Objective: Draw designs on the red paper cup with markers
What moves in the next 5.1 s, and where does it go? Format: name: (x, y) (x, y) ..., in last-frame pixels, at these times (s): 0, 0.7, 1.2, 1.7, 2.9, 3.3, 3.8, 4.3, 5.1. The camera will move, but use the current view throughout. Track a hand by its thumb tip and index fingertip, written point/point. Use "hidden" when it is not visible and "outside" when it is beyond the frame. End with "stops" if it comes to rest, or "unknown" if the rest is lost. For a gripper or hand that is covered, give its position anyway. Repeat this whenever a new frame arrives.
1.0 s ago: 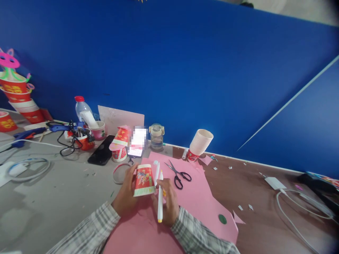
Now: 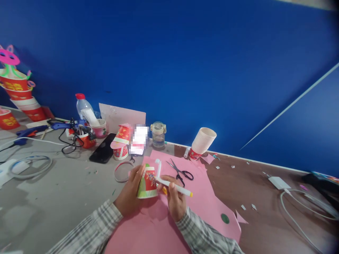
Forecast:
right hand: (171, 184)/(161, 179) (167, 181)/(161, 181) (165, 184)/(159, 186) (167, 181)/(161, 181) (167, 182)/(160, 181) (165, 183)/(158, 183) (169, 184)/(161, 183) (166, 187)/(158, 187) (166, 186)/(159, 186)

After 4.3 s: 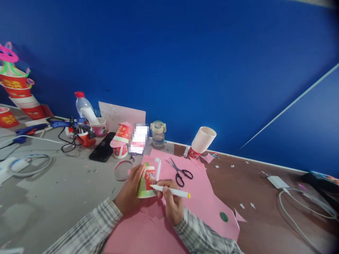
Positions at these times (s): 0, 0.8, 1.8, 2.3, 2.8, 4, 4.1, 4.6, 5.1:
right hand: (166, 186)/(157, 186) (166, 185)/(158, 185) (164, 185)/(157, 186) (163, 187)/(156, 186) (161, 189)/(156, 187) stops

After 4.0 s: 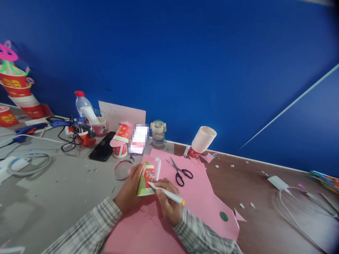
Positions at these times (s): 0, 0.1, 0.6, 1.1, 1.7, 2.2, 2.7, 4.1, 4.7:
white marker with yellow end: (167, 193) (167, 193) (169, 193) (167, 193) (167, 192) (168, 193) (172, 189) (173, 188) (171, 192)
right hand: (160, 188)/(154, 186) (160, 188)/(154, 187) (162, 189)/(156, 188) (159, 189)/(153, 187) (159, 189)/(153, 187) (161, 189)/(155, 188) (164, 185)/(160, 185) (168, 184)/(161, 180) (166, 187)/(158, 186)

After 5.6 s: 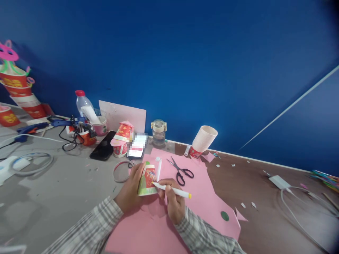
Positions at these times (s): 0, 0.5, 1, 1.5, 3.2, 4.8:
white marker with yellow end: (172, 190) (172, 191) (171, 190) (171, 190) (173, 181) hidden
right hand: (168, 186)/(159, 186) (168, 187)/(159, 186) (167, 187)/(159, 186) (168, 188)/(160, 182) (166, 176)/(167, 165) (159, 178)/(155, 176)

